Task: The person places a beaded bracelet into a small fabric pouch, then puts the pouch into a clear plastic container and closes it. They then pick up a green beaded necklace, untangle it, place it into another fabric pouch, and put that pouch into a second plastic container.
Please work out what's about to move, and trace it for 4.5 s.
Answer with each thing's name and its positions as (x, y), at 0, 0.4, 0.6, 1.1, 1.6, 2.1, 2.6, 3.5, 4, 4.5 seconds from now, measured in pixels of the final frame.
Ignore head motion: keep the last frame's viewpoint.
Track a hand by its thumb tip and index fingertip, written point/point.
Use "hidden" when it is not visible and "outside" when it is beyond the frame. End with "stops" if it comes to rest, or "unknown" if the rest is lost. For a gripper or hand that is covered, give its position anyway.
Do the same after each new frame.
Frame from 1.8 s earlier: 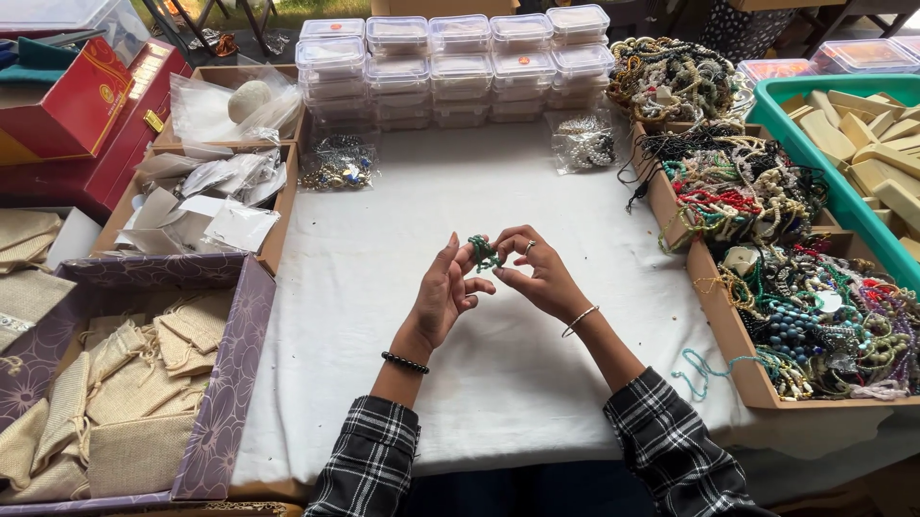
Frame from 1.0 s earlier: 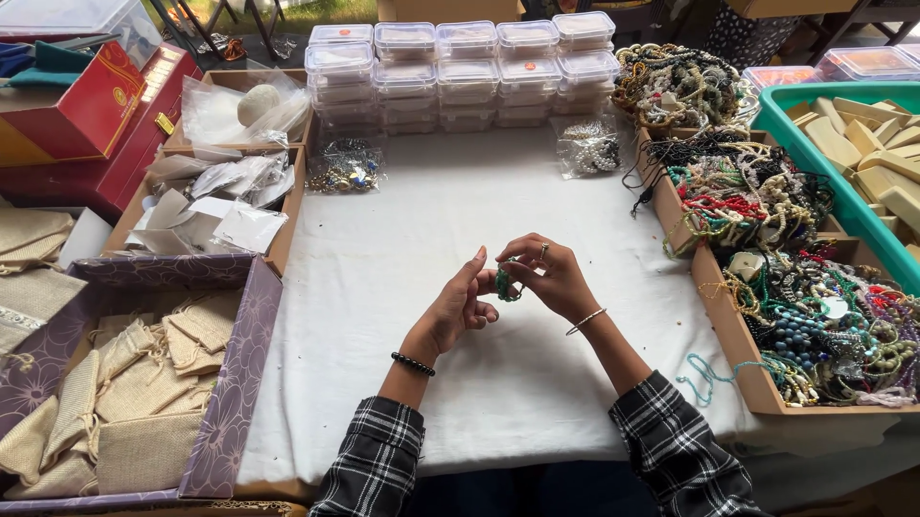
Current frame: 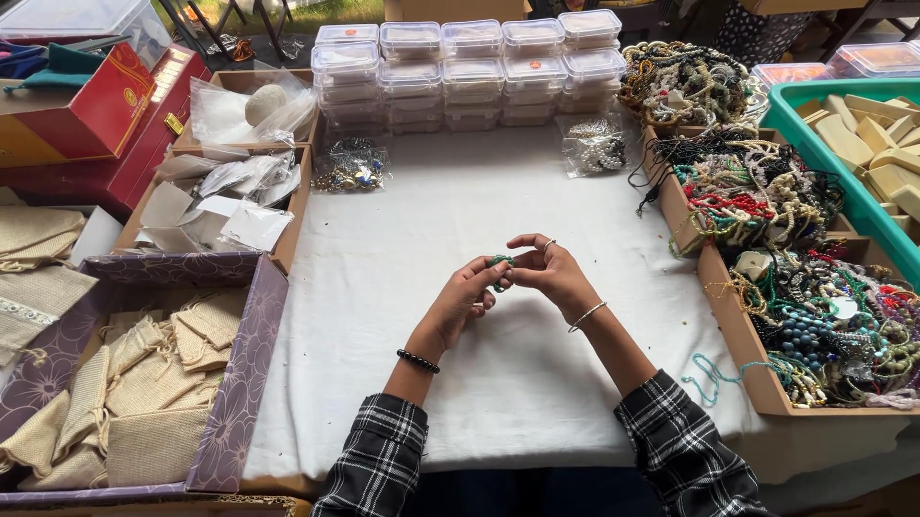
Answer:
green beaded necklace: (500, 266) (498, 264) (494, 263) (496, 271) (487, 285) (502, 298) (511, 305) (511, 282) stops
left hand: (501, 261)/(508, 273) (508, 266)/(508, 267) (505, 262)/(493, 257) (385, 213)/(375, 201) (276, 137)/(267, 130) (228, 104)/(220, 102) (247, 127)/(244, 121) (201, 292)/(161, 299) (163, 299)/(143, 309) (147, 322)/(128, 337)
right hand: (508, 271)/(508, 245) (505, 268)/(512, 251) (504, 265)/(511, 252) (501, 272)/(498, 256) (487, 292)/(476, 277) (509, 307)/(495, 292) (513, 314)/(500, 302) (507, 288)/(498, 273) (514, 288)/(502, 270) (523, 279)/(513, 259)

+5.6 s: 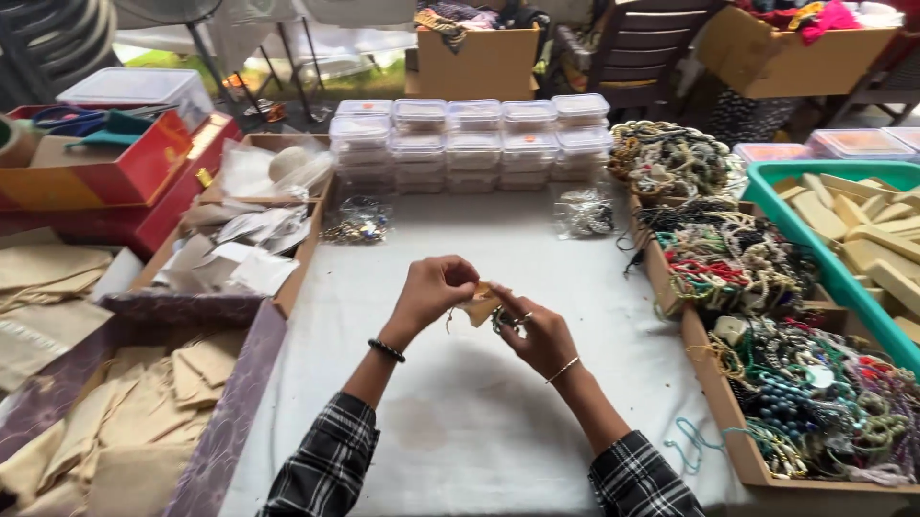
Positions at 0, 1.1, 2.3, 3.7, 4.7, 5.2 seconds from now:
green beaded necklace: (507, 320) hidden (514, 302) (507, 304) (510, 306) (509, 311)
small beige drawstring pouch: (479, 303) (495, 312) (491, 321) (488, 320) (497, 326) (495, 324)
left hand: (469, 284)/(471, 275) (499, 360)/(495, 281) (494, 340)/(487, 298) (502, 339)/(486, 299) (513, 353)/(499, 303) (514, 352)/(499, 304)
right hand: (500, 323)/(492, 279) (504, 324)/(507, 313) (524, 298)/(528, 261) (517, 304)/(513, 282) (521, 303)/(517, 290) (517, 312)/(509, 296)

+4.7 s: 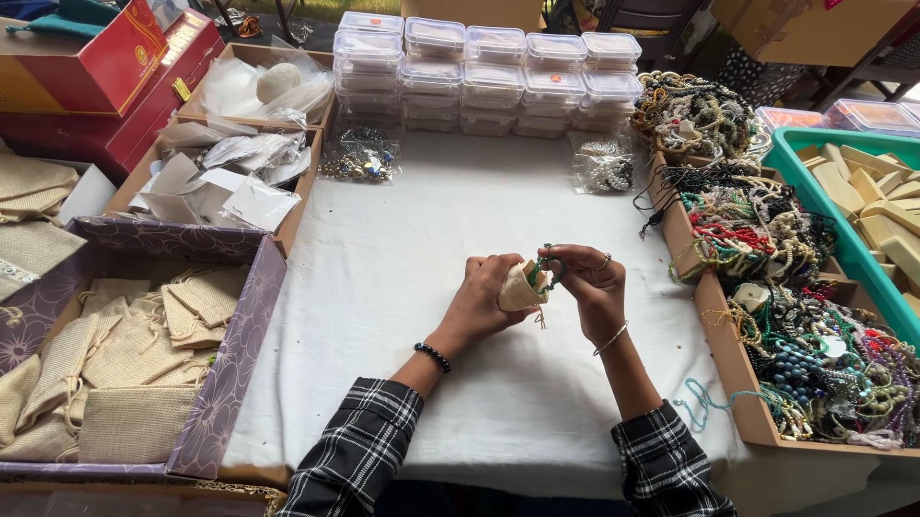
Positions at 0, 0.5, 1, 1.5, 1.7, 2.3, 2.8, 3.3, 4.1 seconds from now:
green beaded necklace: (543, 269) (541, 274) (543, 278) (547, 280) (554, 285) (558, 273) (543, 263) (534, 265) hidden
small beige drawstring pouch: (520, 287) (519, 285) (519, 288) (520, 286) (521, 285) (521, 285) (522, 285) (520, 285) (499, 277)
left hand: (535, 316)/(524, 264) (538, 316)/(525, 264) (540, 318)/(527, 267) (539, 316)/(526, 265) (538, 314)/(525, 264) (539, 315)/(526, 266) (540, 313)/(526, 265) (540, 313)/(526, 266) (494, 270)/(523, 240)
right hand: (555, 266)/(553, 251) (550, 275)/(542, 257) (539, 275)/(538, 260) (551, 280)/(542, 256) (564, 284)/(546, 254) (563, 254)/(563, 245) (566, 264)/(555, 253) (541, 268)/(539, 255) (527, 268)/(524, 259)

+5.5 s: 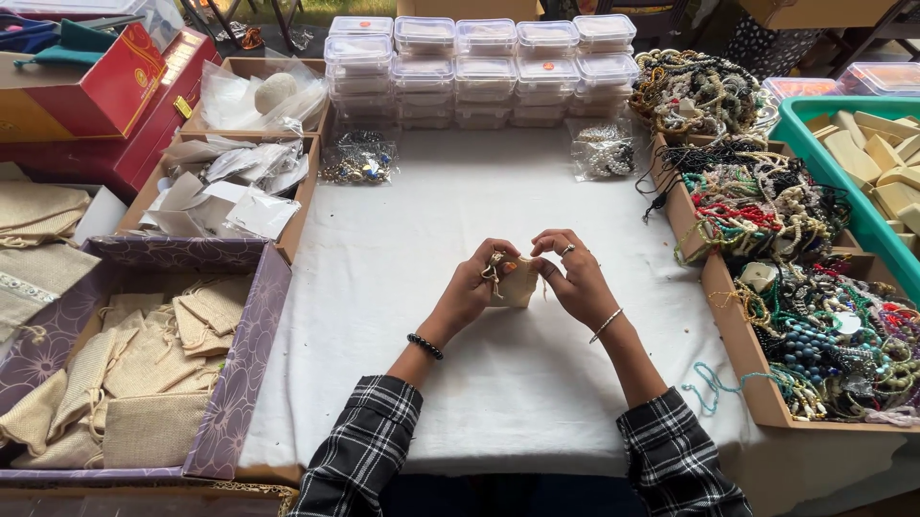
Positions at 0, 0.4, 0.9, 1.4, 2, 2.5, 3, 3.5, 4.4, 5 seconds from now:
left hand: (499, 269)/(514, 253) (498, 271)/(513, 251) (500, 269)/(515, 249) (502, 280)/(508, 258) (500, 273)/(498, 255) (497, 270)/(496, 213) (494, 266)/(503, 219) (499, 270)/(502, 214) (514, 266)/(519, 260) (506, 255)/(507, 256)
right hand: (533, 263)/(535, 256) (528, 268)/(531, 260) (541, 260)/(545, 258) (542, 263)/(540, 258) (538, 270)/(537, 253) (564, 258)/(554, 247) (538, 265)/(536, 257) (541, 264)/(533, 258) (536, 262)/(536, 248) (517, 268)/(528, 251)

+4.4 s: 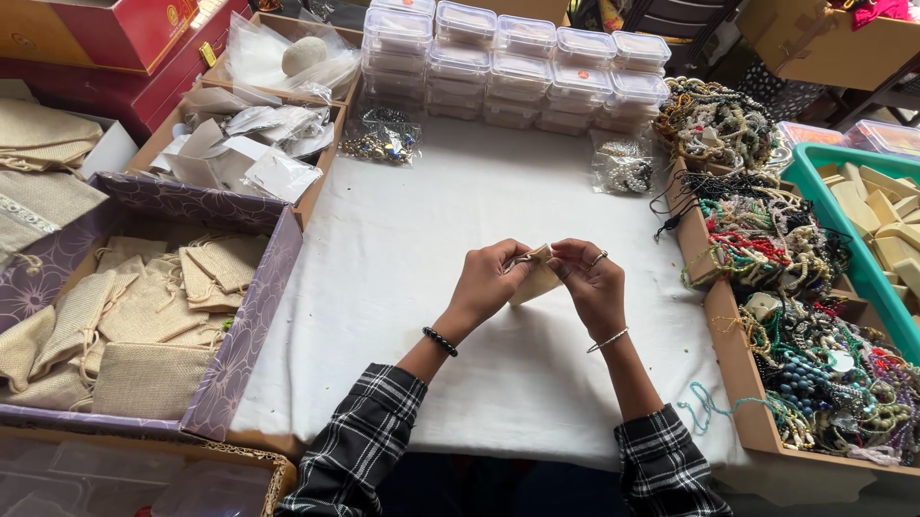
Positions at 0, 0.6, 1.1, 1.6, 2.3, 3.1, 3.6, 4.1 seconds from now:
small beige drawstring pouch: (535, 276) (528, 271) (532, 262) (513, 249) (510, 250) (533, 264) (537, 254) (535, 264)
left hand: (532, 263)/(536, 257) (525, 250)/(524, 252) (519, 247)/(526, 247) (498, 236)/(510, 234) (497, 235)/(504, 231) (525, 249)/(538, 243) (525, 257)/(526, 230) (532, 260)/(510, 217)
right hand: (552, 261)/(555, 247) (535, 264)/(546, 249) (529, 270)/(529, 253) (522, 280)/(513, 265) (509, 289)/(513, 282) (532, 266)/(535, 263) (541, 260)/(538, 250) (559, 257)/(541, 254)

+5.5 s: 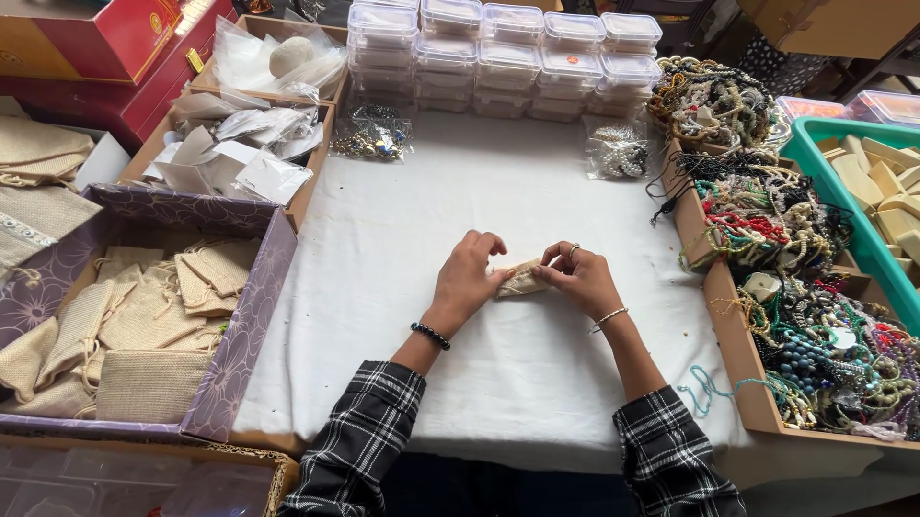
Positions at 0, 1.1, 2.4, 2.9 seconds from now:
small beige drawstring pouch: (523, 279) (541, 268) (527, 264) (528, 263)
left hand: (511, 274)/(504, 254) (497, 254)/(506, 249) (515, 260)/(520, 241) (518, 260)/(508, 228)
right hand: (536, 269)/(544, 265) (555, 262)/(552, 257) (526, 271)/(522, 245) (528, 269)/(523, 252)

